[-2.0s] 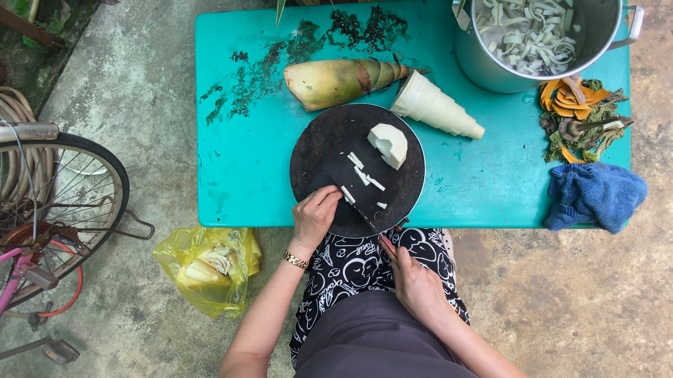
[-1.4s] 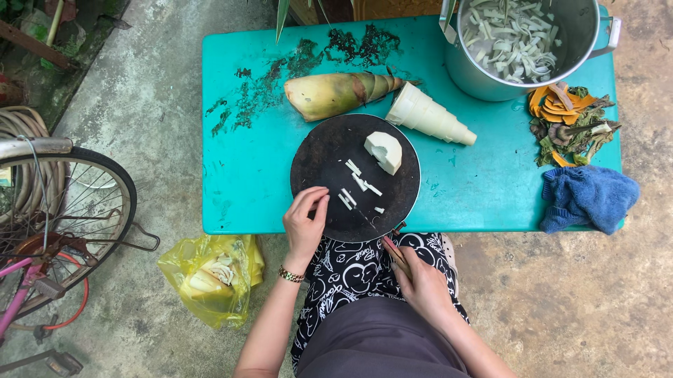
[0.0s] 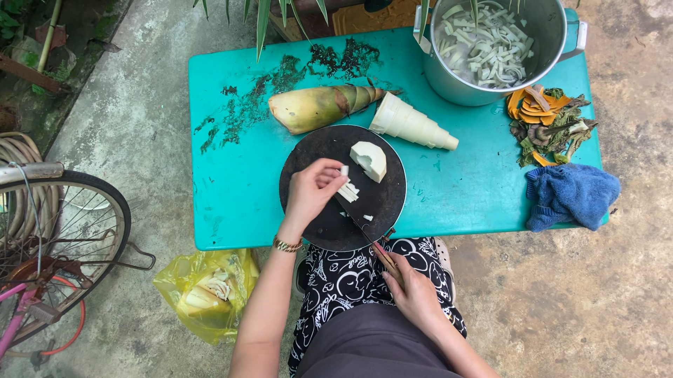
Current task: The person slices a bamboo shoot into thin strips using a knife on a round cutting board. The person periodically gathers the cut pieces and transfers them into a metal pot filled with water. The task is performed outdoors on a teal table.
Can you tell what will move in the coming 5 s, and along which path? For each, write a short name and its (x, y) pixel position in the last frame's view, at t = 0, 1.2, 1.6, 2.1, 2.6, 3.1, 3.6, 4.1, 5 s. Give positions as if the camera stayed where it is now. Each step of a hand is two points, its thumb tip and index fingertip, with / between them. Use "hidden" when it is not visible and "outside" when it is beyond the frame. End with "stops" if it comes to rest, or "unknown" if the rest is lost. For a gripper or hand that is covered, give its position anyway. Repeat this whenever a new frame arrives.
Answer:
knife with dark blade and wooden handle: (368, 239) (363, 233) (376, 225) (381, 235) (406, 222) (394, 218) (379, 233) (369, 236) (540, 98)
left hand: (343, 181)/(339, 171) (327, 202)/(328, 198) (339, 211)/(331, 197) (345, 199)/(339, 198) (374, 223)/(373, 214) (356, 217)/(329, 186) (351, 211)/(321, 184) (346, 212)/(326, 181) (477, 94)/(478, 62)
right hand: (385, 276)/(390, 254) (383, 272)/(389, 248) (399, 267)/(402, 240) (414, 269)/(404, 243) (426, 271)/(431, 246) (406, 252)/(405, 237) (395, 264)/(389, 252) (386, 268)/(379, 259) (531, 163)/(535, 149)

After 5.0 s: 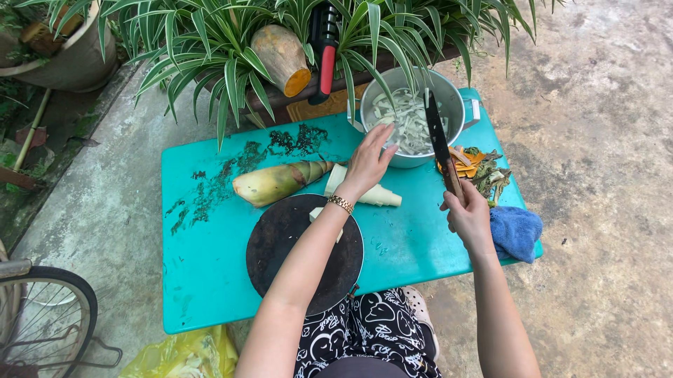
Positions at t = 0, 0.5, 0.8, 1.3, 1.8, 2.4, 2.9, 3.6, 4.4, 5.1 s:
knife with dark blade and wooden handle: (441, 145) (441, 183) (455, 202) (398, 240) (348, 261) (329, 274) (327, 270) (318, 272) stops
white chunk of bamboo shoot: (322, 220) (322, 220) (322, 220) (322, 220) (302, 244) (288, 250) (289, 253) (288, 244) stops
left hand: (395, 147)/(392, 123) (407, 132)/(405, 109) (359, 179)/(360, 164) (327, 248)/(318, 202) (306, 247)/(293, 233) (296, 262)/(279, 246) (286, 257)/(278, 239) (290, 256)/(286, 243) (287, 258)/(287, 246) (288, 261)/(284, 251)
right hand: (447, 195)/(448, 183) (453, 229)/(443, 218) (446, 256)/(444, 239) (395, 290)/(398, 276) (364, 300)/(367, 278) (347, 307)/(348, 282) (346, 305)/(348, 283) (336, 310)/(341, 288) (337, 308)/(339, 299) (334, 310)/(342, 302)

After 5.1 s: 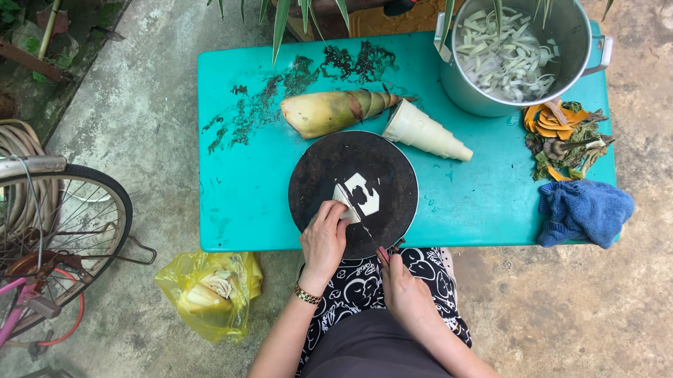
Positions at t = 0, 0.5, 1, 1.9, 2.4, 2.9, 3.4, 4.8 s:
knife with dark blade and wooden handle: (370, 235) (362, 226) (367, 246) (367, 242) (361, 226) (368, 244) (361, 224) (367, 229)
right hand: (384, 274)/(395, 268) (381, 263)/(385, 257) (385, 288)/(393, 284) (388, 286)/(397, 282) (379, 260)/(384, 255) (388, 288)/(396, 283) (381, 260)/(388, 254) (382, 271)/(391, 260)

